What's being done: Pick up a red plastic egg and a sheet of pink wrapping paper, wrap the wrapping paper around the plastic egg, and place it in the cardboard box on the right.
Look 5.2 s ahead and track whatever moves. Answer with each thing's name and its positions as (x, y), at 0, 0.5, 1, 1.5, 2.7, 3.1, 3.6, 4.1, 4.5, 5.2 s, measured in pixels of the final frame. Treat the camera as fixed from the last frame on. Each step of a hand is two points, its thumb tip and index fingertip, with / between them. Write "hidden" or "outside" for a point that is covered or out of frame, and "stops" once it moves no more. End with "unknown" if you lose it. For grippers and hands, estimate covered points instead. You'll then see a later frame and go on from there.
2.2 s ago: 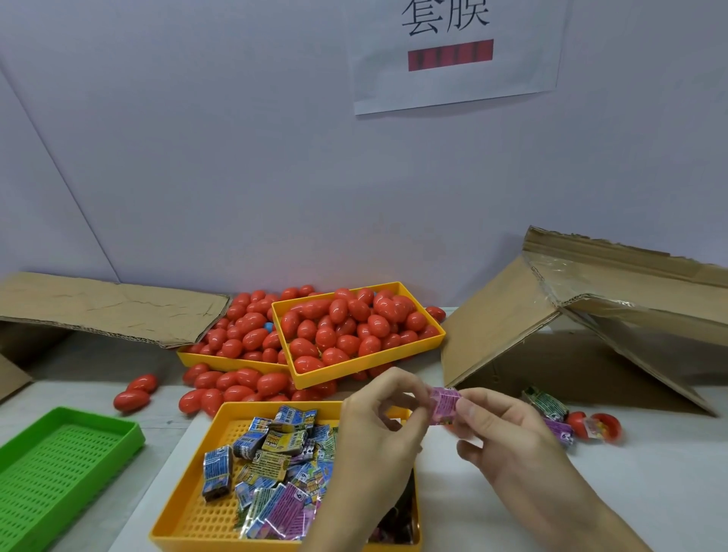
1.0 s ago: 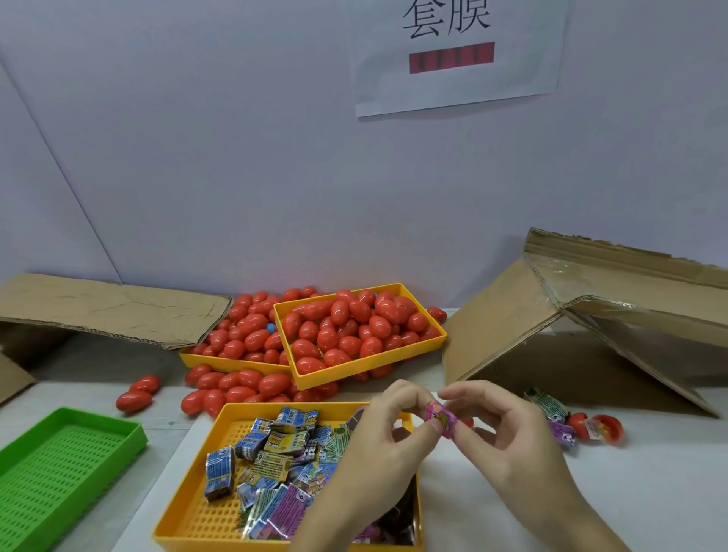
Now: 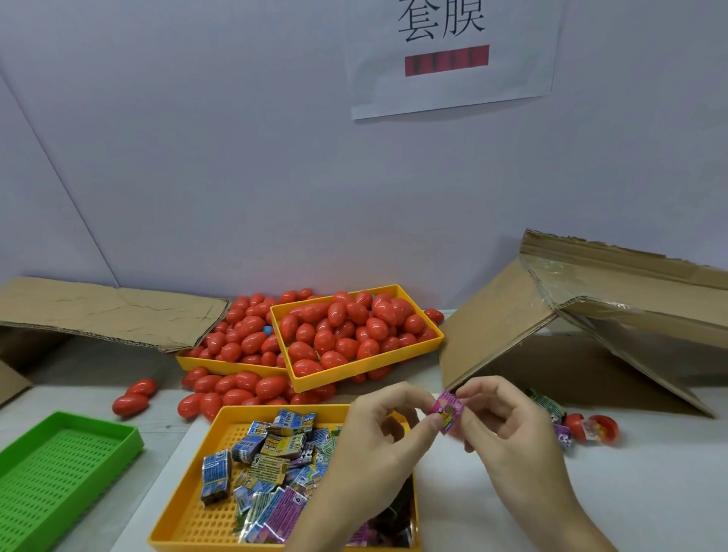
red plastic egg: (458, 427) (447, 421) (450, 420) (454, 422) (426, 390) (426, 401) (431, 411) (427, 412) (427, 416) (427, 425)
pink wrapper sleeve: (447, 412) (455, 411) (462, 410) (469, 409) (488, 395) (483, 401) (475, 414) (474, 421) (483, 418) (479, 428)
left hand: (447, 410)/(452, 414) (439, 427)/(446, 425) (452, 450)/(461, 448) (444, 419)/(447, 395) (437, 388)/(424, 370) (430, 396)/(439, 376) (445, 405)/(455, 396) (434, 407)/(457, 402) (450, 419)/(455, 403) (478, 422)/(470, 419)
right hand: (442, 413)/(450, 399) (443, 408)/(441, 394) (446, 413)/(450, 389) (474, 403)/(472, 375) (489, 392)/(490, 361) (483, 404)/(471, 364) (468, 413)/(461, 376) (464, 414)/(459, 383) (470, 416)/(461, 394) (460, 426)/(454, 401)

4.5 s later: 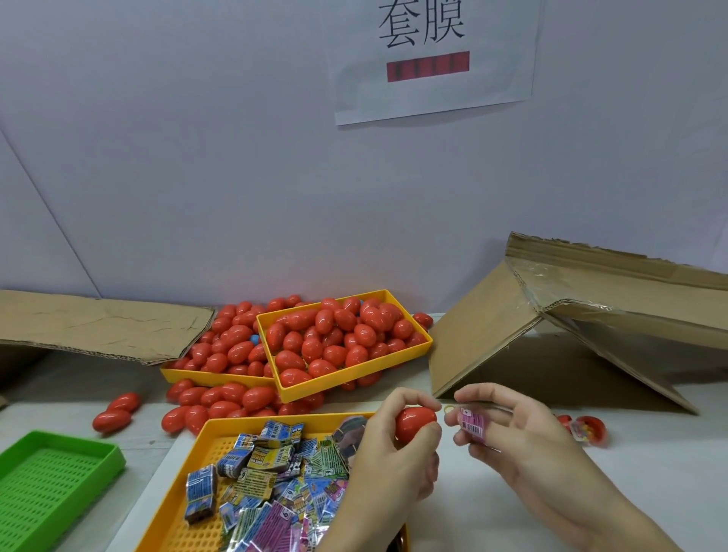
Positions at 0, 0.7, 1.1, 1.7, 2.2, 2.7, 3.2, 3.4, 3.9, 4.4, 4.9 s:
red plastic egg: (415, 425) (415, 434) (406, 430) (387, 424) (390, 427) (394, 434) (392, 413) (404, 412) (418, 403) (426, 408) (427, 406)
pink wrapper sleeve: (471, 425) (467, 435) (455, 434) (433, 413) (433, 407) (430, 410) (443, 405) (449, 402) (457, 389) (452, 402) (453, 404)
left hand: (438, 426)/(443, 410) (465, 429)/(457, 426) (452, 430)/(450, 436) (425, 406)/(431, 416) (423, 406)/(428, 418) (430, 409)/(430, 424) (429, 406)/(436, 408) (413, 413)/(419, 391) (434, 412)/(421, 380) (442, 423)/(419, 387) (439, 422)/(431, 389)
right hand: (459, 422)/(448, 401) (448, 432)/(442, 408) (438, 429)/(438, 400) (492, 406)/(459, 400) (470, 411)/(445, 398) (468, 421)/(435, 414) (474, 413)/(448, 409) (479, 409)/(457, 407) (489, 401)/(461, 391) (484, 406)/(461, 410) (466, 421)/(456, 409)

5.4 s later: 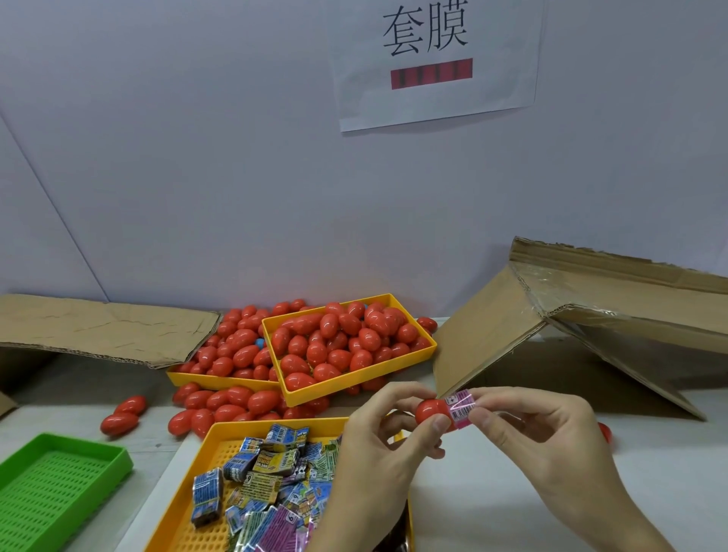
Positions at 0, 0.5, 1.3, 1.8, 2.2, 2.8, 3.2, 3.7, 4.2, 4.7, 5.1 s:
pink wrapper sleeve: (461, 409) (462, 407) (459, 412) (456, 408) (454, 409) (452, 415) (451, 416) (452, 419) (450, 418) (453, 421) (456, 421)
left hand: (450, 422)/(439, 396) (454, 428)/(443, 401) (452, 427)/(439, 401) (445, 416)/(433, 394) (447, 421)/(435, 397) (448, 426)/(438, 400) (450, 425)/(441, 402) (457, 431)/(446, 409) (462, 434)/(452, 406) (470, 440)/(450, 414) (471, 441)/(447, 411)
right hand: (474, 422)/(467, 415) (479, 426)/(468, 413) (476, 426)/(462, 410) (465, 425)/(458, 405) (461, 426)/(456, 406) (465, 421)/(457, 406) (464, 422)/(455, 404) (466, 425)/(454, 407) (464, 427)/(451, 412) (463, 420)/(454, 421) (467, 419)/(451, 406)

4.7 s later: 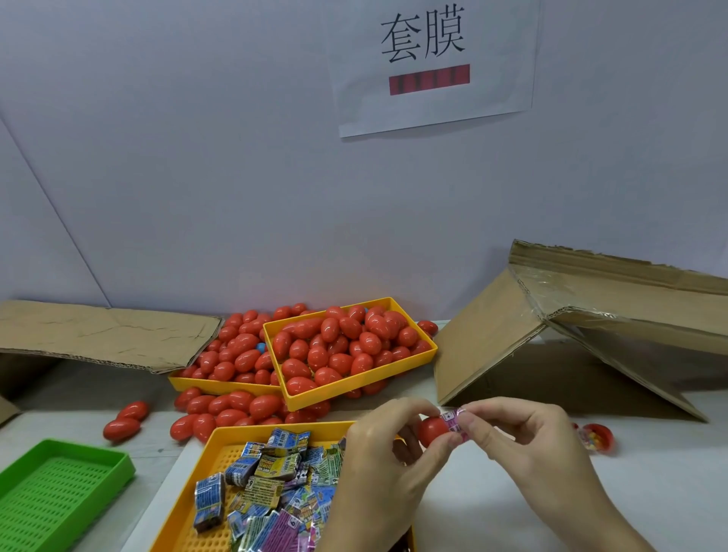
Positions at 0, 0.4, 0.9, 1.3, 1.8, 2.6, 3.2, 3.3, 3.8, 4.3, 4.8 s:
red plastic egg: (435, 430) (435, 431) (433, 428) (436, 416) (451, 408) (450, 413) (442, 414) (442, 415) (444, 418) (434, 409) (428, 407)
pink wrapper sleeve: (453, 425) (456, 424) (450, 422) (450, 409) (449, 407) (456, 398) (447, 400) (446, 400) (443, 412) (432, 404) (424, 410)
left hand: (470, 444)/(450, 417) (471, 445)/(447, 415) (468, 434)/(451, 410) (452, 418)/(445, 403) (441, 418)/(446, 396) (456, 423)/(438, 387) (456, 416)/(439, 400) (454, 415)/(437, 404) (439, 411)/(447, 398) (445, 418)/(439, 397) (454, 422)/(453, 400)
right hand: (463, 424)/(455, 424) (467, 422)/(451, 410) (460, 426)/(450, 420) (454, 427)/(454, 396) (448, 436)/(446, 407) (465, 416)/(451, 396) (453, 421)/(427, 407) (452, 422)/(426, 408) (444, 433)/(437, 399) (422, 444)/(432, 418) (423, 452)/(454, 377)

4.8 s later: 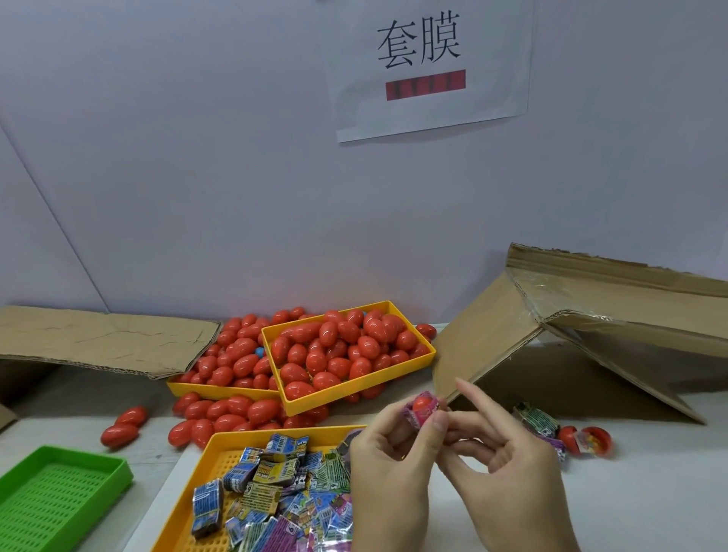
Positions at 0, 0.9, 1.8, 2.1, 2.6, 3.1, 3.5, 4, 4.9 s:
red plastic egg: (425, 411) (425, 413) (450, 428) (448, 432) (446, 426) (447, 430) (447, 430) (452, 419) (429, 411)
pink wrapper sleeve: (422, 414) (422, 420) (449, 432) (447, 435) (442, 434) (445, 438) (444, 437) (452, 419) (428, 418)
left hand: (452, 426)/(450, 404) (458, 417)/(457, 414) (480, 449)/(481, 442) (461, 441)/(463, 430) (465, 429)/(471, 440) (469, 432)/(468, 426) (474, 434)/(465, 435) (453, 430)/(470, 430) (453, 431)/(427, 427)
right hand: (421, 456)/(451, 381) (426, 451)/(448, 374) (436, 466)/(439, 413) (433, 471)/(447, 414) (434, 454)/(441, 407) (437, 467)/(447, 412) (429, 462)/(443, 414) (446, 460)/(449, 388) (445, 433)/(440, 395)

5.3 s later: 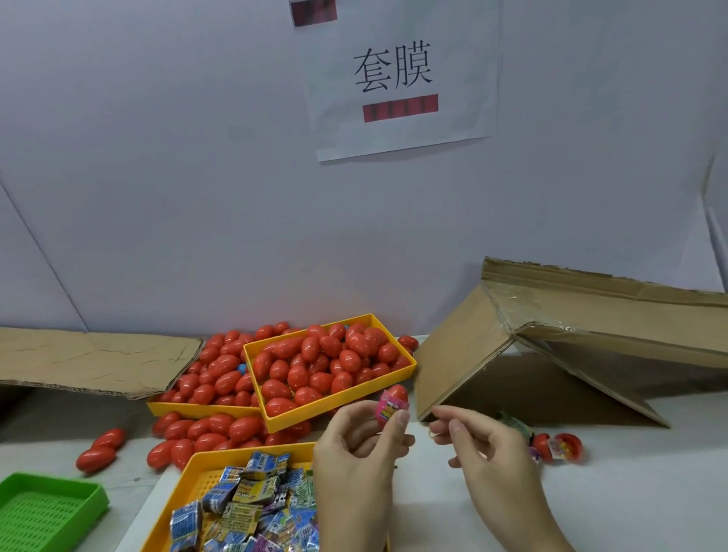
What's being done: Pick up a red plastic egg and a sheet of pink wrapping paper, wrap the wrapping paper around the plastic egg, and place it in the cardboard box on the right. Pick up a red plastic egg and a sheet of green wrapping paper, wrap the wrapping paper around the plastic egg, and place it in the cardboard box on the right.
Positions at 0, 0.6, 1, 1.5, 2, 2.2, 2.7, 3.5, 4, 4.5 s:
red plastic egg: (392, 404) (559, 280) outside hidden hidden hidden hidden hidden hidden hidden
pink wrapper sleeve: (390, 409) (563, 285) outside hidden hidden hidden hidden hidden hidden hidden
red plastic egg: (350, 361) (350, 361) (350, 361) (348, 359) (361, 353) (402, 402) (438, 427) (432, 429) (431, 442) (432, 474)
left hand: (409, 412)/(388, 407) (536, 259)/(515, 277) (425, 344)/(442, 366) (357, 350)/(343, 348) (369, 346)/(359, 323) (410, 401)/(411, 389) (317, 425)/(318, 425) (314, 466)/(310, 468) (321, 457)/(318, 475) (300, 433)/(305, 449)
right hand: (448, 421)/(431, 410) (449, 419)/(437, 416) (449, 432)/(430, 426) (437, 448)/(418, 444) (444, 439)/(421, 433) (437, 420)/(417, 417) (433, 431)/(435, 410) (429, 436)/(429, 415) (421, 449)/(427, 432) (411, 480)/(409, 456)

